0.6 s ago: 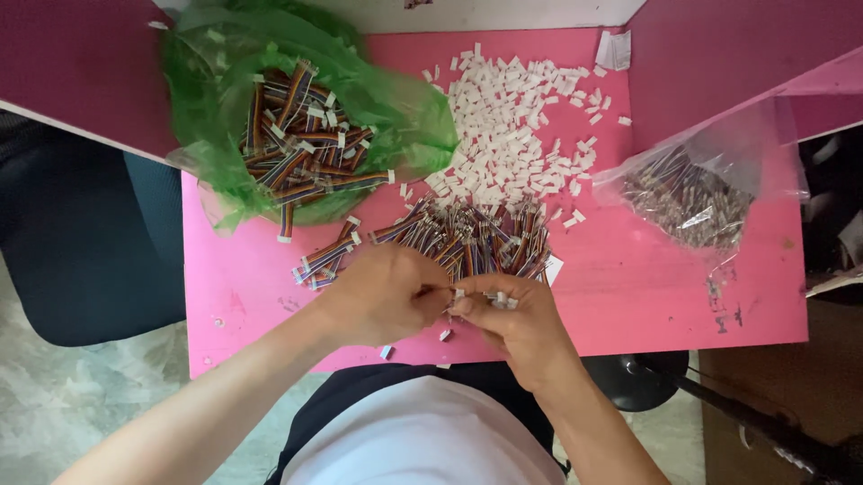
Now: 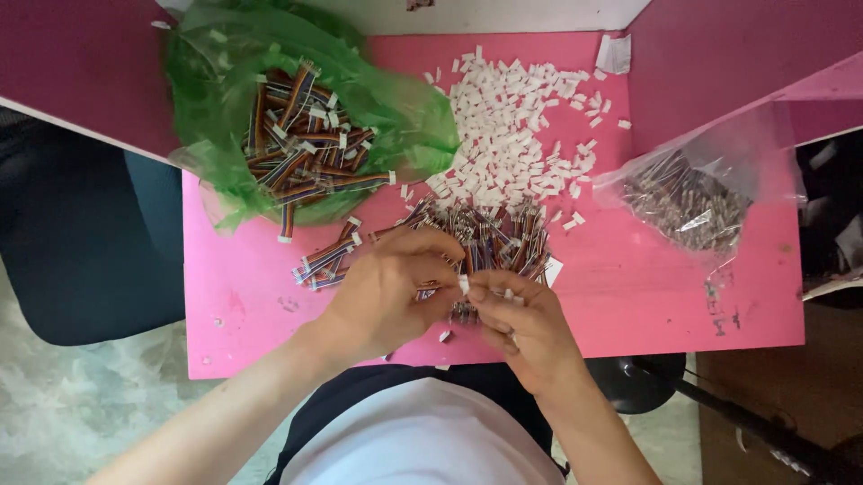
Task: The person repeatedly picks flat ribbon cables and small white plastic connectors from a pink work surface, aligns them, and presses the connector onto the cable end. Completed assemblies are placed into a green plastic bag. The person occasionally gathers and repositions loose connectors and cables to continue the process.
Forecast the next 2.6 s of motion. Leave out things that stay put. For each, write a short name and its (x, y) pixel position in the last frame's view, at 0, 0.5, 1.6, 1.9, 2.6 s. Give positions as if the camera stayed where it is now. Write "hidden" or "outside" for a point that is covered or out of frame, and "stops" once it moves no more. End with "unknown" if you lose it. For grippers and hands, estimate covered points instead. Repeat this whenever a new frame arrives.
multicolored flat ribbon cable: (440, 286) (449, 286) (454, 273) (457, 279) (461, 269)

